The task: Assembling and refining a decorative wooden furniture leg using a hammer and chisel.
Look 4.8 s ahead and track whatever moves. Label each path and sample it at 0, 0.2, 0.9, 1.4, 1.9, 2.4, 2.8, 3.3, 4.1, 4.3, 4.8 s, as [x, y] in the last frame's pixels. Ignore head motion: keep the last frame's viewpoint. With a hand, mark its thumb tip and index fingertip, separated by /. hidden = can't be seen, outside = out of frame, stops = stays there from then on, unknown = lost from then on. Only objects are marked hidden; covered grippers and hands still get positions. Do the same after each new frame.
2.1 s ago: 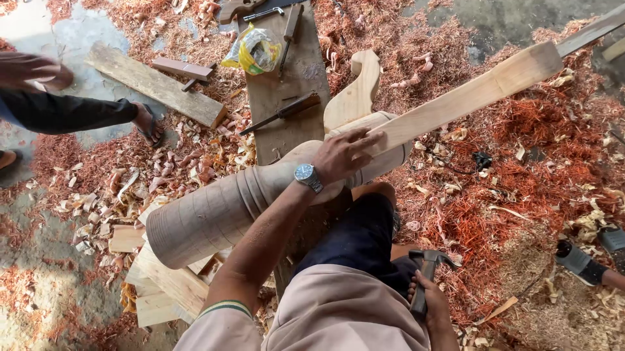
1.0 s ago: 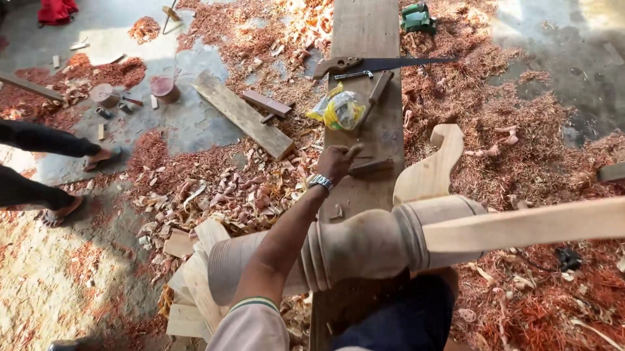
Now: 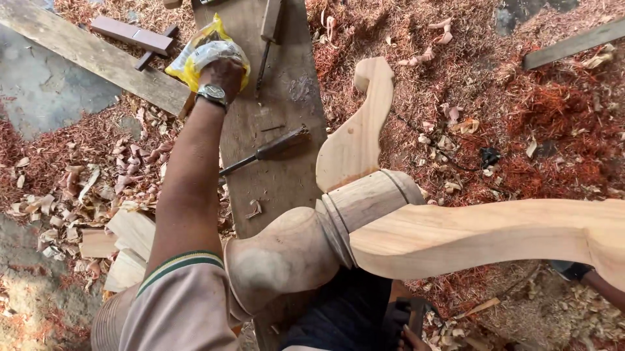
turned wooden pedestal with curved legs: [293, 252] [293, 252] [293, 252] [293, 252] [299, 243] [309, 266] [315, 266] [320, 260] [318, 269] stops
claw hammer: [417, 317] [415, 321] [412, 316] [589, 336] outside outside outside outside outside outside outside
left hand: [235, 72]/[234, 71] [236, 74]/[233, 71] [236, 78]/[234, 79] [263, 196]/[265, 187] [241, 232]/[238, 227] [253, 302]/[252, 286] [259, 295]/[260, 285] [312, 303]/[317, 293] [397, 311]/[403, 305] stops
right hand: [406, 336]/[397, 320] [403, 334]/[398, 319] [404, 329]/[397, 317] [572, 334]/[560, 335] outside outside outside outside outside outside outside

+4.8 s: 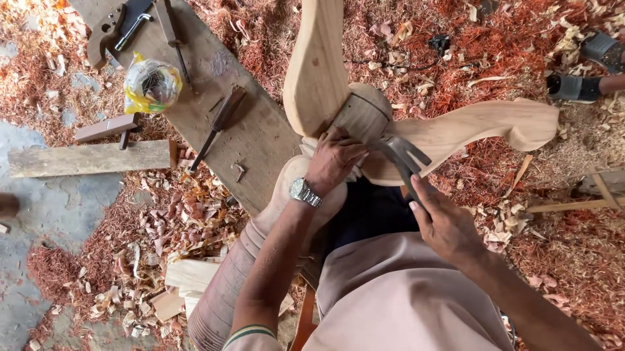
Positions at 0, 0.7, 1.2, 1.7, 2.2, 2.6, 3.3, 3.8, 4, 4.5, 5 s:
claw hammer: [405, 168] [427, 160] [415, 159] [405, 159] [397, 157] [396, 169] [436, 138] [431, 143] [533, 180] [525, 167] [467, 146]
left hand: [365, 155]/[366, 150] [362, 155]/[364, 149] [362, 152]/[364, 147] [307, 115]/[279, 97] [299, 113]/[281, 97] [301, 113]/[280, 96] [301, 113]/[280, 97] [302, 114]/[280, 98] [303, 113]/[279, 97] [311, 142]/[294, 125] [324, 164]/[301, 133]
right hand: [415, 209]/[419, 176] [427, 208]/[436, 176] [422, 206]/[427, 171] [410, 200]/[418, 167] [409, 206]/[413, 170] [419, 210]/[432, 178] [437, 198]/[447, 174] [429, 203]/[445, 174] [459, 219]/[514, 191] [458, 223]/[468, 209] [437, 210]/[453, 184]

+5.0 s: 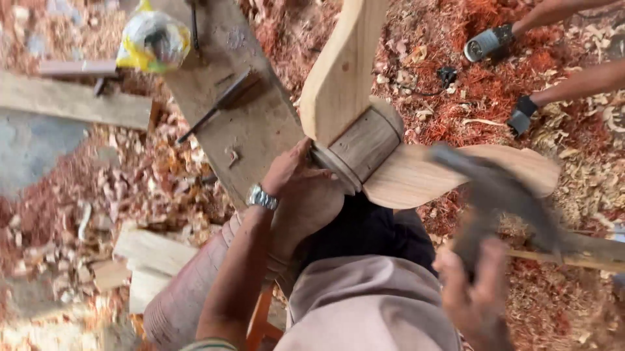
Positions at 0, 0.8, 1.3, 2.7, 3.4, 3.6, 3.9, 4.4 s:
claw hammer: [488, 200] [400, 197] [402, 193] [402, 198] [399, 198] [443, 200] [402, 187] [449, 241]
right hand: [444, 254]/[464, 232] [404, 236]/[415, 214] [407, 234]/[423, 209] [402, 236]/[417, 213] [400, 243]/[413, 210] [415, 250]/[438, 225] [400, 233]/[414, 201] [442, 249]/[455, 252]

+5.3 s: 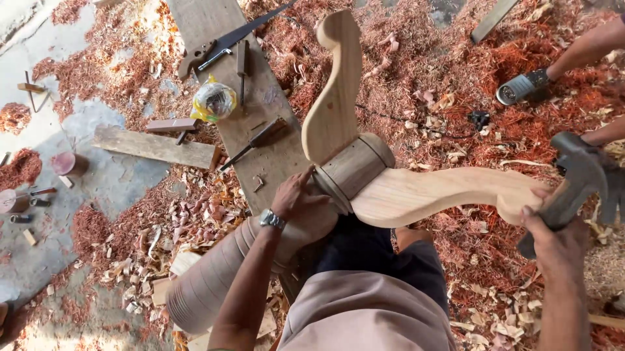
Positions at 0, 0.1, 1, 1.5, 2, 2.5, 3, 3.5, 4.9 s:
turned wooden pedestal with curved legs: [311, 213] [309, 214] [281, 182] [288, 174] [282, 159] stops
claw hammer: [574, 187] [575, 202] [428, 21] [411, 196] [411, 261] [413, 255] [419, 253] [413, 254] [469, 256]
left hand: [329, 201]/[311, 162] [325, 195]/[317, 166] [286, 164]/[277, 162] [281, 145]/[280, 147] [263, 118]/[258, 138] [264, 120]/[261, 135] [264, 127]/[260, 131] [263, 123]/[259, 132] [276, 143]/[264, 140]
right hand: [526, 212]/[536, 194] [530, 231]/[549, 207] [426, 63]/[446, 39] [403, 219]/[414, 222] [413, 282]/[425, 265] [413, 278]/[425, 263] [414, 274]/[428, 266] [409, 272]/[420, 262] [452, 278]/[452, 271]

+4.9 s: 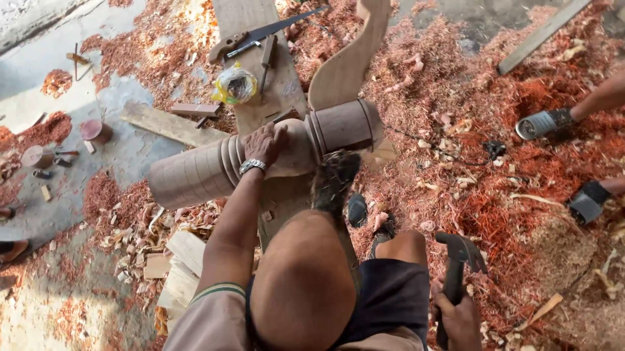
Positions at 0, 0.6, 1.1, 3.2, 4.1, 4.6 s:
claw hammer: [456, 268] [403, 187] [374, 140] [407, 207] [394, 142] [369, 95]
small metal nail: hidden hidden hidden [268, 88] [322, 99] [326, 103]
left hand: [284, 128]/[273, 125] [282, 128]/[267, 122] [278, 131]/[261, 121] [265, 89]/[268, 93] [319, 101]/[322, 95] [322, 105]/[322, 101]
right hand: [435, 287]/[437, 281] [395, 217]/[403, 222] [373, 165]/[384, 175] [399, 229]/[404, 228] [379, 171]/[400, 155] [364, 134]/[379, 104]

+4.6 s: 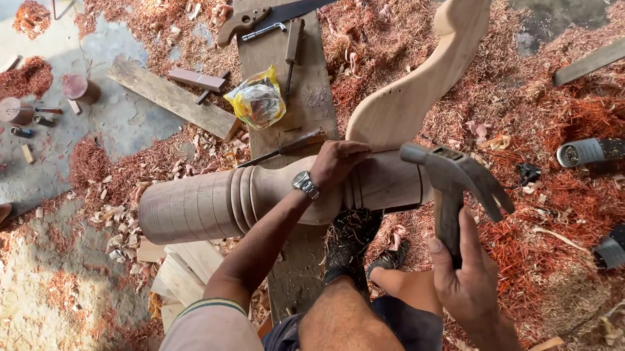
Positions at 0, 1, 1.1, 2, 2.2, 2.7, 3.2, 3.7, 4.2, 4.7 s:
claw hammer: [449, 190] [403, 171] [404, 172] [441, 167] [403, 171] [406, 169] [394, 177] [407, 180] [413, 172] [395, 178]
left hand: [366, 156]/[367, 149] [369, 159]/[371, 151] [369, 160]/[371, 151] [369, 158]/[370, 152] [365, 161]/[367, 154] [371, 115]/[370, 120] stops
right hand: [433, 246]/[463, 210] [405, 214]/[418, 175] [406, 216]/[417, 176] [418, 218]/[442, 189] [404, 212]/[419, 175] [409, 216]/[418, 181] [403, 219]/[410, 190] [405, 223]/[418, 197] [406, 222]/[420, 198] [398, 216]/[413, 189]

